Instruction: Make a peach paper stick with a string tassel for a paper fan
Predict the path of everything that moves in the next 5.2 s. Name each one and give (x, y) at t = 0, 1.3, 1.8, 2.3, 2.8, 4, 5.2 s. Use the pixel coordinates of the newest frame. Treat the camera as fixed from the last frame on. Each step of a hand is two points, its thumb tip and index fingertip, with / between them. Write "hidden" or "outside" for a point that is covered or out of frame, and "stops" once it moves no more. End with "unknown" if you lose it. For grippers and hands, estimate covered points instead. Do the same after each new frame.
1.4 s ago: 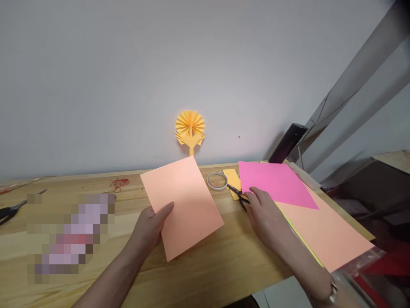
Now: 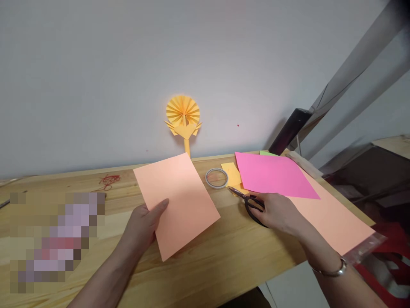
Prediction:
peach paper sheet: (177, 204) (193, 221) stops
large black scissors: (247, 199) (195, 189) (192, 171) (193, 174) (193, 175) (192, 177) (199, 167)
left hand: (171, 199)/(173, 199) (173, 184)/(176, 181) (164, 165)/(168, 163) (167, 170)/(174, 167) (169, 171)/(175, 171) (171, 169)/(176, 170) (168, 164)/(167, 173)
right hand: (250, 203)/(259, 211) (200, 193)/(204, 187) (198, 174)/(203, 172) (199, 177)/(205, 174) (199, 178)/(205, 177) (199, 180)/(204, 179) (206, 172)/(212, 172)

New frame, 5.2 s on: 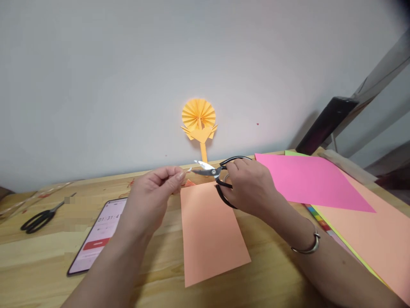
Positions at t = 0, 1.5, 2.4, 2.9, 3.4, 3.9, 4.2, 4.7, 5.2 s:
large black scissors: (217, 173) (217, 169) (217, 169) (217, 169) (213, 174) (225, 167) (223, 168) (225, 168) (226, 166)
left hand: (185, 172)/(185, 181) (182, 178)/(179, 183) (191, 176)/(190, 176) (189, 172)/(183, 187) (196, 173)/(195, 181) (202, 182)/(204, 184) (210, 183)/(209, 186) (212, 187)/(211, 189) (211, 185)/(211, 190)
right hand: (225, 178)/(231, 178) (222, 178)/(226, 170) (223, 178)/(226, 170) (222, 178)/(226, 171) (210, 187)/(223, 188) (212, 184)/(214, 172) (207, 188)/(212, 175) (208, 191)/(212, 175) (209, 185)/(213, 174)

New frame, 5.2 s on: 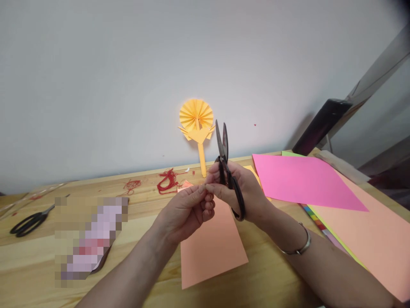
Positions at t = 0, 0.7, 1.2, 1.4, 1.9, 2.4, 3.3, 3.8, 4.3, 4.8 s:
large black scissors: (224, 167) (224, 167) (222, 167) (215, 172) (208, 178) (201, 187) (223, 164) (220, 167) (235, 192) (240, 191)
left hand: (209, 186)/(209, 191) (206, 184)/(207, 188) (197, 176)/(207, 181) (184, 172)/(203, 173) (178, 169)/(206, 168) (179, 171)/(197, 173) (206, 183)/(206, 178) (202, 180)/(204, 188) (180, 155)/(180, 156) (183, 157)/(182, 159)
right hand: (207, 186)/(211, 175) (206, 187)/(211, 173) (211, 182)/(212, 175) (210, 188)/(209, 183) (209, 194)/(208, 190) (207, 196)/(196, 191) (207, 185)/(210, 171) (204, 183)/(207, 175) (221, 202)/(224, 196) (228, 200)/(229, 195)

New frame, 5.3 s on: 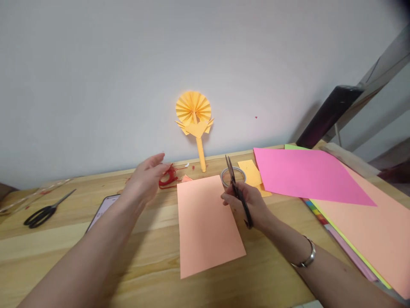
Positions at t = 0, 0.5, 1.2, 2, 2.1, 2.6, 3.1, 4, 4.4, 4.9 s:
peach paper sheet: (208, 222) (208, 222) (205, 215) (202, 205) (202, 206) (201, 204) (176, 189) (159, 184) (161, 184) (166, 182)
large black scissors: (236, 187) (236, 184) (233, 186) (241, 181) (241, 181) (241, 181) (241, 184) (224, 209) (224, 209) (226, 206)
left hand: (170, 164)/(169, 153) (177, 195)/(172, 191) unknown
right hand: (223, 195)/(227, 195) (228, 191)/(236, 195) (227, 194)/(235, 197) (227, 195)/(235, 190) (227, 195)/(235, 189) (227, 194)/(234, 189) (230, 192)/(232, 190) (232, 206)/(230, 241) (232, 201)/(227, 238) (235, 199)/(227, 236)

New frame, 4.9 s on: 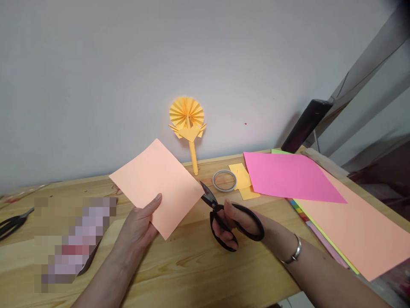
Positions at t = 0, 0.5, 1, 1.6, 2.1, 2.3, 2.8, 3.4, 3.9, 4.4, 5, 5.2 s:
right hand: (227, 200)/(219, 236) (227, 199)/(219, 235) (225, 204)/(224, 236) (228, 204)/(227, 238) (227, 207)/(228, 238) (226, 209)/(227, 238) (224, 209)/(228, 237) (228, 204)/(224, 237) (232, 206)/(227, 237) (233, 203)/(225, 238) (232, 203)/(220, 241) (231, 206)/(223, 242)

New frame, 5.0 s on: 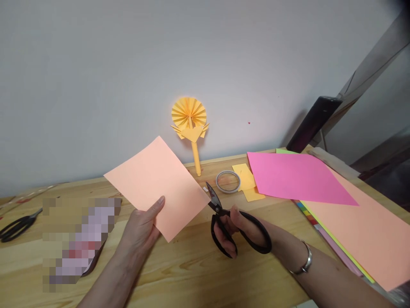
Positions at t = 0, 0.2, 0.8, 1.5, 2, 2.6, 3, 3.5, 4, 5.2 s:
right hand: (236, 206)/(224, 244) (235, 209)/(227, 245) (233, 209)/(229, 243) (231, 208)/(229, 240) (229, 209)/(229, 240) (226, 208)/(227, 239) (223, 207)/(227, 239) (233, 208)/(227, 240) stops

